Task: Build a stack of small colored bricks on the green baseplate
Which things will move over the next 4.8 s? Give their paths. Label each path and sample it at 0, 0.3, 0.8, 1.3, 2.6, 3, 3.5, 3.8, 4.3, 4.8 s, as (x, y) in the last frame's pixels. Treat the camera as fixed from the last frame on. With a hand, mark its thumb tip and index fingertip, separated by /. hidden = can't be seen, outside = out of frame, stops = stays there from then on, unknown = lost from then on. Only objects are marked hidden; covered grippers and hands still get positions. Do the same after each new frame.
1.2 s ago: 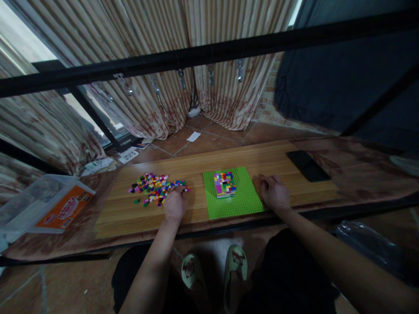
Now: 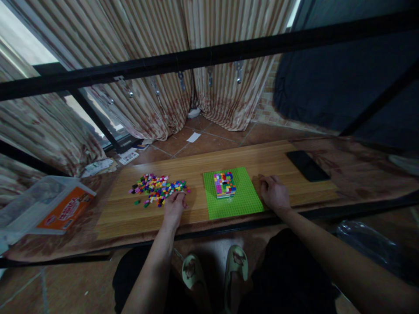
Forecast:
small black brick: hidden hidden hidden hidden (181, 193) (182, 192) (183, 192) (195, 188) (204, 182) (208, 180)
left hand: (185, 193)/(185, 196) (189, 192)/(188, 192) (184, 193)/(185, 196) (188, 194)/(186, 194) (183, 192)/(183, 193) (185, 193)/(185, 189) (191, 192)/(189, 189) (200, 187)/(201, 184) (209, 183)/(206, 182) (210, 182)/(210, 178)

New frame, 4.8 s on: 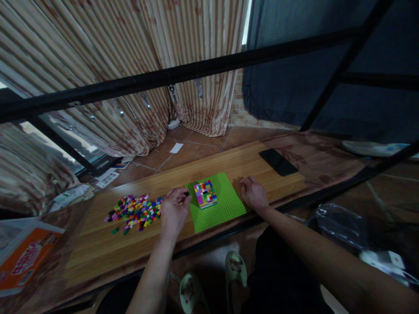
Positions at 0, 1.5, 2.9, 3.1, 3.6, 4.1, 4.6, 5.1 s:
small black brick: (187, 194) (194, 187) (198, 186) stops
left hand: (190, 196)/(190, 191) (192, 188)/(195, 190) (200, 187)/(195, 188) (199, 187)/(195, 185) (201, 186)/(199, 185) (179, 190)/(181, 193) (152, 210)/(154, 205) (160, 208)/(161, 205)

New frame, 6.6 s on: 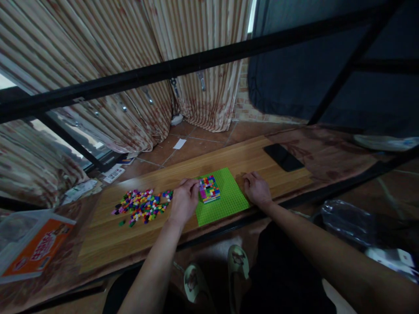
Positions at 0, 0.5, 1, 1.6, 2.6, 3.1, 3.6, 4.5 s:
left hand: (198, 186)/(202, 184) (200, 185)/(204, 182) (204, 184)/(206, 183) (205, 182)/(206, 183) (207, 182)/(204, 177) (166, 211)/(166, 208) (174, 205)/(177, 202) (199, 182)/(201, 182)

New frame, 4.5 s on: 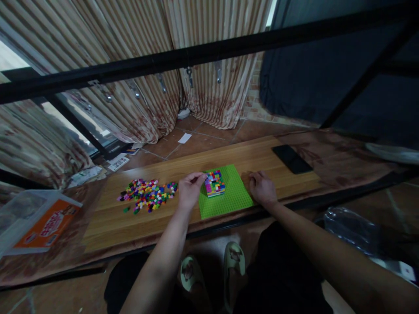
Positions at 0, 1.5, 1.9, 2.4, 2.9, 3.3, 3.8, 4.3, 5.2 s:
left hand: (206, 176)/(207, 177) (209, 177)/(205, 176) (209, 178)/(206, 174) (176, 195)/(175, 193) (168, 201)/(168, 194) (155, 208)/(158, 197) (159, 203)/(162, 198) (164, 203)/(167, 200) (185, 199)/(183, 195)

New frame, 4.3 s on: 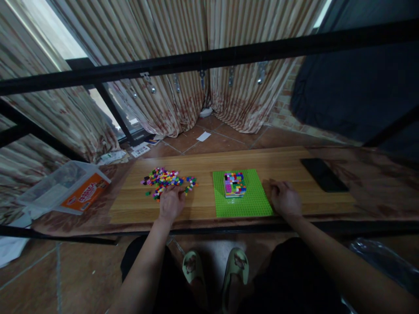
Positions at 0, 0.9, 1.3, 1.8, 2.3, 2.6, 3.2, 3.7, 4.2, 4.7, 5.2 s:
small yellow brick: hidden (200, 190) (204, 192) (197, 191) (192, 187) (192, 190) (191, 197) (192, 196) (188, 193) (187, 192) (185, 190)
left hand: (183, 193)/(185, 191) (205, 193)/(203, 189) (208, 191)/(206, 193) (203, 192)/(203, 195) (197, 191)/(200, 195) (194, 193)/(195, 192) (195, 201)/(194, 195) (195, 198)/(195, 194) (192, 195)/(192, 191) (193, 195)/(190, 191) (190, 194)/(189, 188)

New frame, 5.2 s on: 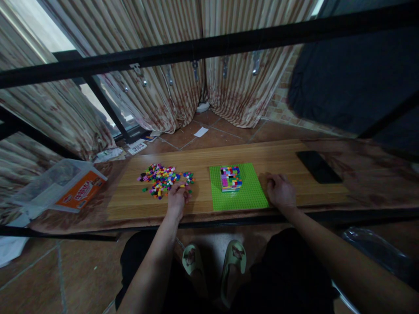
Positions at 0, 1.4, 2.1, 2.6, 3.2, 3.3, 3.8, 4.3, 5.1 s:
small yellow brick: hidden hidden hidden hidden hidden hidden (178, 189) (214, 177) (222, 173)

